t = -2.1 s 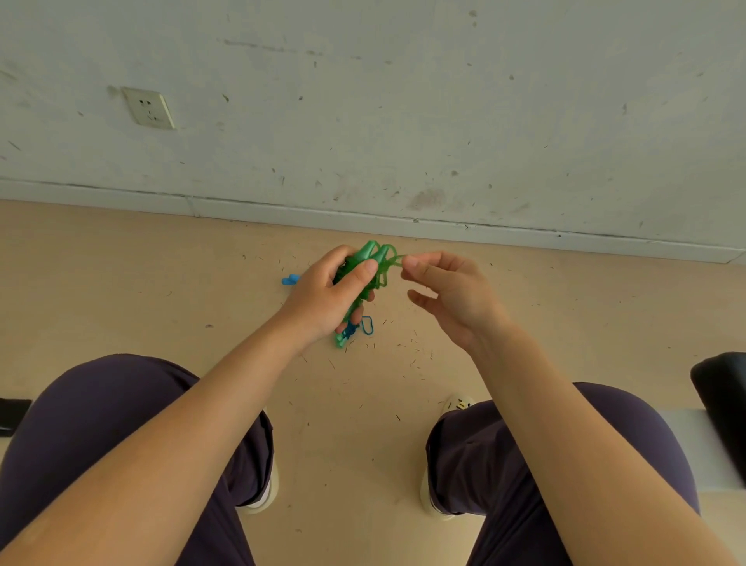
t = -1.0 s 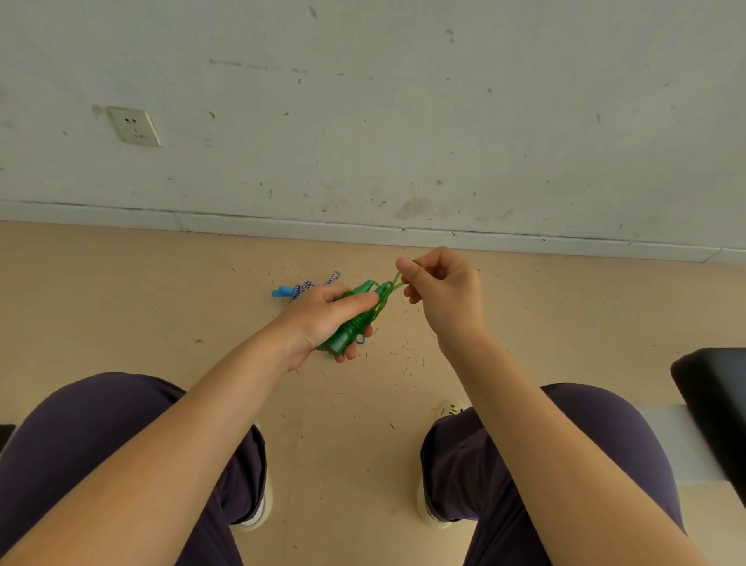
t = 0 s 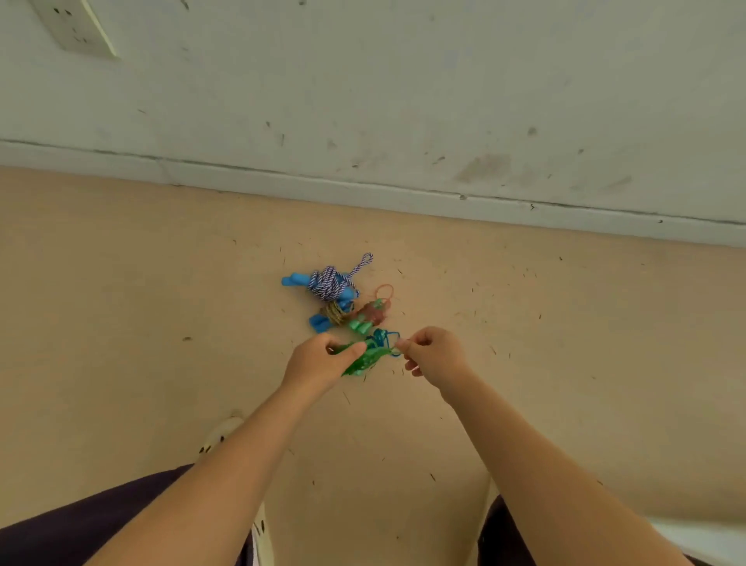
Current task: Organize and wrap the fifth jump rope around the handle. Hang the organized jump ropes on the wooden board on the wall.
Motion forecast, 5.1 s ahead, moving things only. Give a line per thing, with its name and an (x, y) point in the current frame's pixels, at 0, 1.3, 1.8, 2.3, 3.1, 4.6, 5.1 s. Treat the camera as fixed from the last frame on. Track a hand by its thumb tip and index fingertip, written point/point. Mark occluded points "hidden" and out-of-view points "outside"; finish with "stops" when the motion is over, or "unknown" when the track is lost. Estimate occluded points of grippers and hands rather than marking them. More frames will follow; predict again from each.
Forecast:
green jump rope with green handles: (362, 358) (352, 349) (348, 315) hidden hidden hidden hidden
dark blue jump rope with green handles: (377, 340) (380, 348) (449, 327) hidden hidden hidden hidden
left hand: (363, 340)/(345, 353) (368, 337)/(361, 333) (388, 266)/(391, 277) unknown
right hand: (397, 339)/(408, 350) (374, 342)/(371, 339) (455, 277)/(421, 301) unknown

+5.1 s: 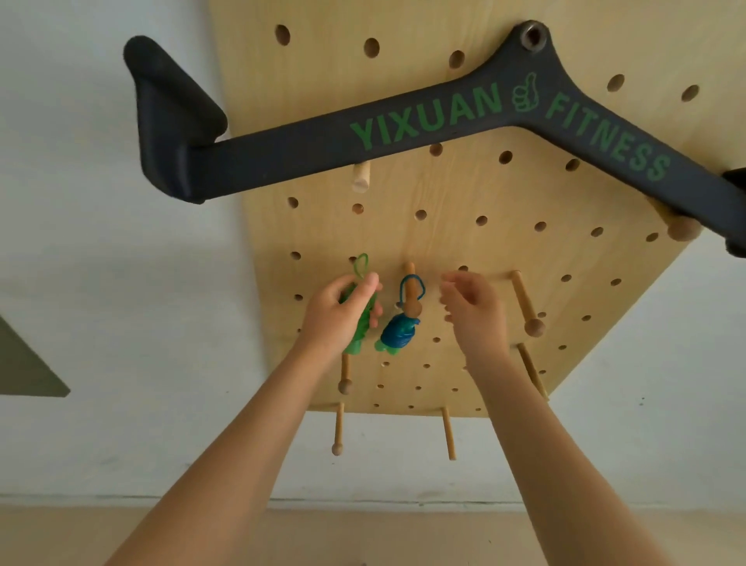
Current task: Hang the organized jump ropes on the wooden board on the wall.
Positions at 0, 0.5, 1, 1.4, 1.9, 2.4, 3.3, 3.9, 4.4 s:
green jump rope with green handles: (359, 315) (444, 390) (512, 373) (499, 355) (488, 342) (495, 334) hidden hidden hidden
left hand: (377, 275)/(380, 296) (485, 350)/(486, 367) (541, 342)/(538, 344) (523, 319)/(525, 320) (515, 306)/(517, 304) (509, 297)/(518, 294) outside outside outside
right hand: (447, 284)/(441, 277) (490, 333)/(472, 339) (559, 345)/(553, 348) (544, 325)/(540, 328) (539, 305)/(524, 307) (531, 294)/(524, 293) outside outside outside

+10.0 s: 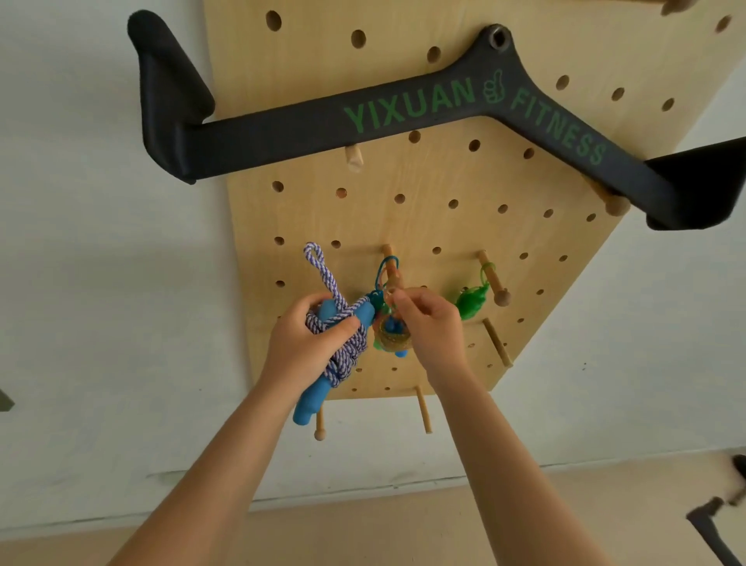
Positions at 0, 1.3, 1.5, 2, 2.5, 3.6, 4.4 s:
yellow jump rope with blue handles: (394, 335) (401, 321) (395, 323) stops
purple-white striped jump rope with blue handles: (338, 343) (365, 311) (358, 331) (354, 397) (458, 398) (497, 344) (503, 342)
left hand: (356, 317)/(341, 301) (380, 282)/(368, 269) (373, 293)/(366, 290) (392, 351)/(385, 334) (468, 350)/(471, 349) (478, 302)/(477, 297) (480, 291)/(480, 290)
right hand: (397, 294)/(389, 300) (400, 274)/(401, 277) (412, 287)/(414, 286) (359, 326)/(381, 345) (474, 336)/(484, 348) (505, 295)/(505, 295) (515, 291)/(499, 289)

